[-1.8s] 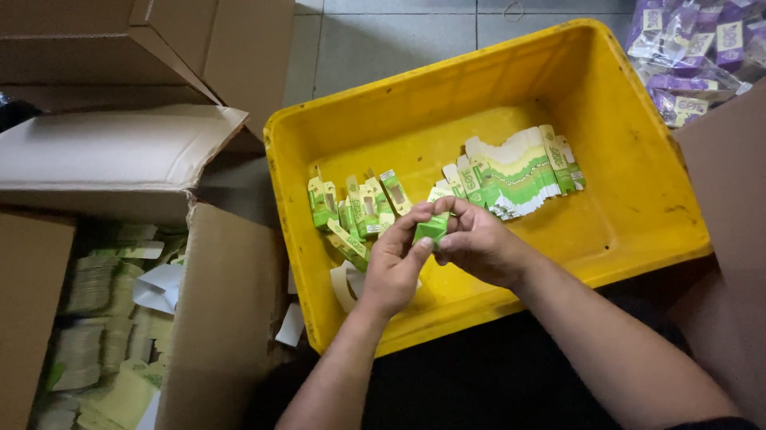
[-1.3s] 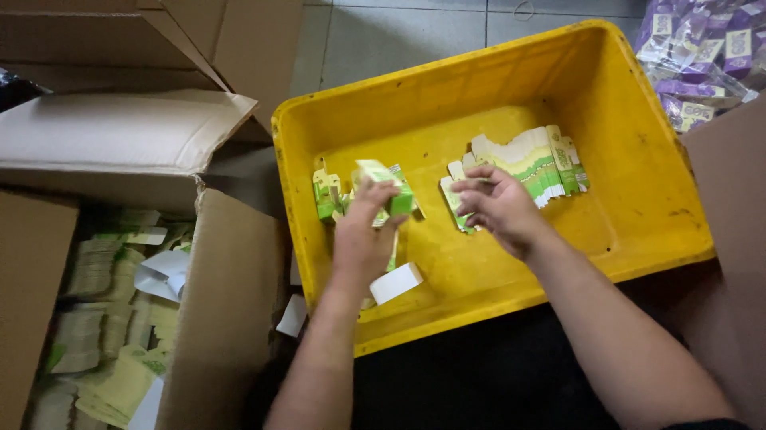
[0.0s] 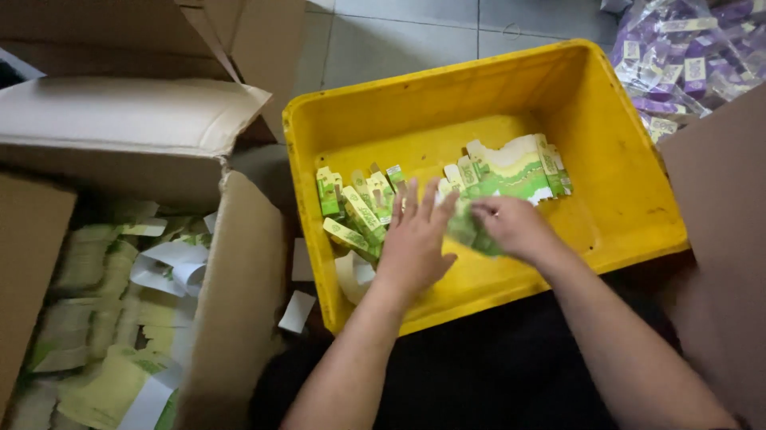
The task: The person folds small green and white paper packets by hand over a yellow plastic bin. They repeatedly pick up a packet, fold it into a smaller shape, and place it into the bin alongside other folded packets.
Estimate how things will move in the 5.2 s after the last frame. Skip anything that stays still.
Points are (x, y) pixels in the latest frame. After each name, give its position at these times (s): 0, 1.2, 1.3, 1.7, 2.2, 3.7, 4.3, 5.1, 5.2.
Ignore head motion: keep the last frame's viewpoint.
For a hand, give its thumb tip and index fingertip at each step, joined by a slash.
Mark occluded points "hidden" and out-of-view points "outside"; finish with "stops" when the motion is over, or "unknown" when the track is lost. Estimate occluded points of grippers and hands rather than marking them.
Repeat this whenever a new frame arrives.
small green and white paper packet: (472, 227) (470, 217) (468, 217) (471, 215) (475, 220) (468, 220) (465, 213) (475, 217) (476, 218)
left hand: (454, 261)/(456, 194) (467, 240)/(461, 204) (466, 242)/(458, 206) (480, 235)/(475, 216) (477, 234)/(478, 222) (471, 229)/(472, 208) (459, 227)/(467, 212) (471, 231)/(475, 214) (471, 232)/(477, 214)
right hand: (477, 220)/(468, 214) (473, 226)/(473, 209) (473, 228)/(472, 217) (484, 213)/(469, 199) (473, 222)/(480, 211) (465, 229)/(473, 198) (463, 233)/(454, 195) (473, 233)/(458, 193) (474, 231)/(458, 196)

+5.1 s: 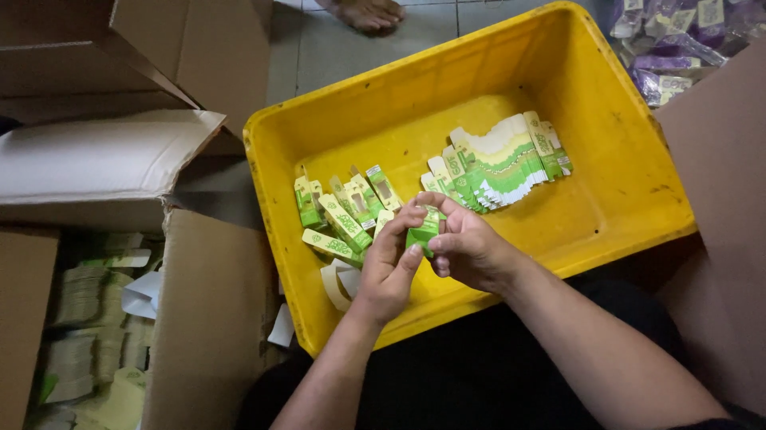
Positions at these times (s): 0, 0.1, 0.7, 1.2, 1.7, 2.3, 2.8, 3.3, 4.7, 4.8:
small green and white paper packet: (423, 232) (423, 232) (422, 228) (365, 204) (341, 218) (352, 220) stops
small green and white paper packet: hidden hidden hidden hidden (466, 161) (447, 263) (427, 242) (439, 243) stops
left hand: (420, 246)/(424, 228) (421, 247)/(425, 228) (421, 245)/(419, 227) (386, 227)/(369, 202) (375, 247)/(366, 224) (456, 288)/(444, 222) (447, 265)/(431, 228) (449, 268)/(428, 218) (437, 257)/(428, 230) (446, 259)/(439, 238)
right hand: (428, 245)/(416, 201) (430, 244)/(416, 204) (431, 239)/(420, 199) (442, 197)/(443, 166) (472, 187)/(492, 172) (449, 243)/(444, 230) (438, 258)/(430, 215) (451, 227)/(446, 230) (456, 239)/(433, 233) (462, 229)/(438, 226)

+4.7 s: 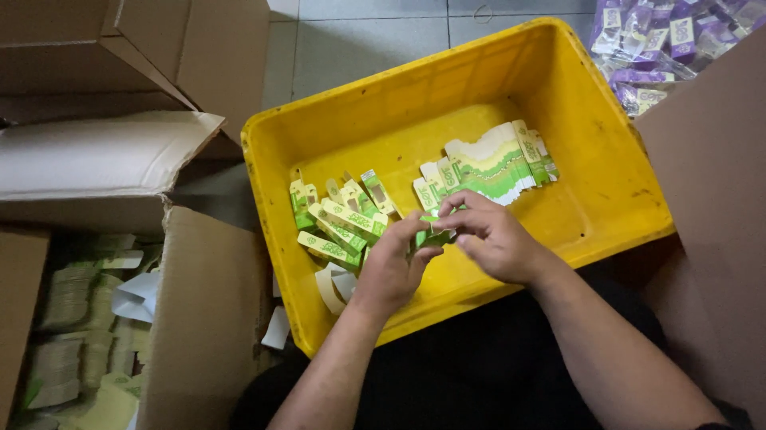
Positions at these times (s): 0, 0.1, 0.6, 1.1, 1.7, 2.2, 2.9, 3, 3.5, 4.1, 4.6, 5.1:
small green and white paper packet: (432, 233) (436, 233) (428, 231) (425, 233) (430, 236) (421, 230) (363, 217) stops
small green and white paper packet: hidden hidden hidden hidden hidden hidden (433, 197) (433, 191) (432, 221) (427, 229) stops
left hand: (437, 252)/(428, 226) (445, 252)/(439, 233) (439, 244)/(430, 238) (438, 242)/(421, 238) (442, 238)/(434, 223) (424, 244)/(425, 220) (379, 261)/(372, 240) (375, 252)/(372, 234) (425, 264)/(410, 201) (436, 253)/(416, 219) (430, 240)/(415, 207) (434, 243)/(427, 217)
right hand: (455, 234)/(433, 228) (461, 224)/(438, 221) (444, 234)/(444, 232) (433, 237)/(432, 230) (433, 244)/(432, 204) (432, 239)/(426, 202) (420, 218)/(438, 212) (432, 216)/(441, 212) (450, 208)/(441, 203) (436, 246)/(431, 207) (440, 220)/(433, 198) (436, 224)/(448, 215)

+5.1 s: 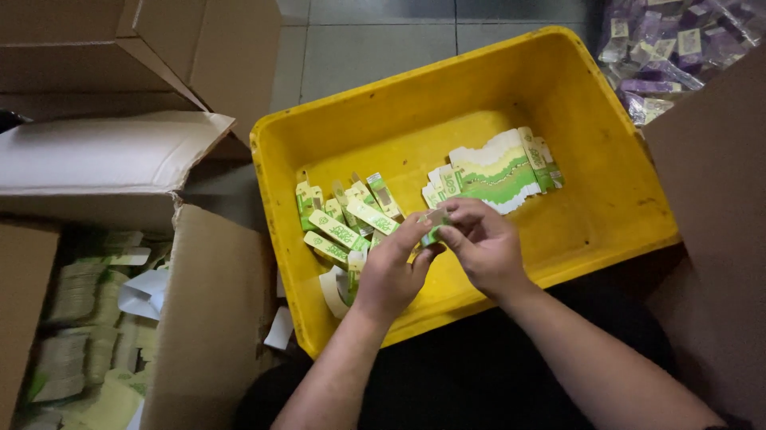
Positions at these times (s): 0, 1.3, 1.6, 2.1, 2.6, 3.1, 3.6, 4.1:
small green and white paper packet: (432, 228) (436, 238) (440, 236) (408, 204) (418, 218) (434, 235) (425, 227) (427, 220)
left hand: (440, 247)/(434, 221) (430, 251)/(425, 234) (442, 252)/(441, 233) (425, 245)/(430, 207) (420, 246)/(427, 219) (435, 263)/(437, 225) (430, 255)/(432, 232) (430, 255)/(415, 232)
right hand: (442, 227)/(455, 219) (443, 236)/(439, 218) (446, 235)/(438, 220) (432, 233)/(451, 229) (435, 261)/(436, 228) (441, 270)/(431, 217) (432, 262)/(433, 215) (430, 275)/(413, 232)

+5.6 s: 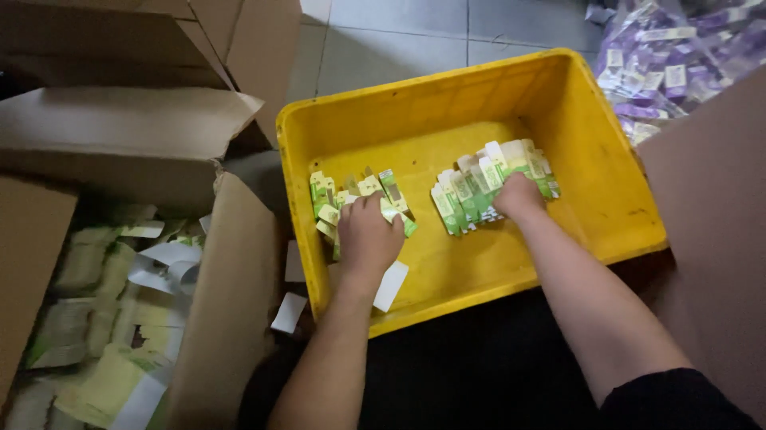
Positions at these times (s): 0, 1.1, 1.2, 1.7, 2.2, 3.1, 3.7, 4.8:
small green and white paper packet: (345, 215) (343, 233) stops
small green and white paper packet: (497, 173) (479, 206) (474, 204) (469, 211) (481, 206) (484, 214) (474, 207) (473, 204)
left hand: (397, 220)/(380, 197) (477, 238)/(460, 205) (474, 236)/(457, 203) (472, 241)/(450, 195) (484, 235)/(487, 213) (483, 236)/(479, 223) (473, 229)/(466, 215) (462, 221)/(468, 191)
right hand: (500, 204)/(511, 188) (477, 227)/(471, 184) (477, 216)/(474, 179) (467, 219)/(470, 209) (481, 209)/(481, 200) (485, 217)/(479, 218) (475, 211)/(474, 212) (463, 224)/(455, 197)

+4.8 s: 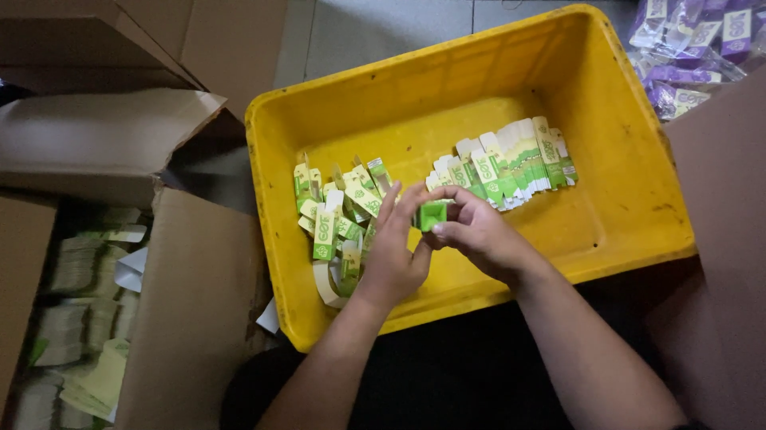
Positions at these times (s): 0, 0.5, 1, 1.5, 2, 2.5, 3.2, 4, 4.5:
small green and white paper packet: (432, 215) (430, 221) (430, 218) (347, 212) stops
small green and white paper packet: hidden hidden hidden hidden (494, 173) (469, 174) (435, 218) stops
left hand: (430, 229)/(432, 197) (431, 235)/(435, 209) (435, 244)/(437, 210) (367, 248)/(368, 223) (381, 228)/(366, 204) (415, 231)/(406, 183) (434, 242)/(430, 200) (429, 235)/(425, 196) (425, 235)/(433, 216)
right hand: (433, 231)/(429, 198) (447, 232)/(439, 188) (445, 228)/(441, 181) (464, 204)/(490, 173) (500, 197)/(513, 176) (467, 206)/(490, 172) (439, 231)/(441, 173) (435, 225)/(446, 219) (451, 210)/(443, 205)

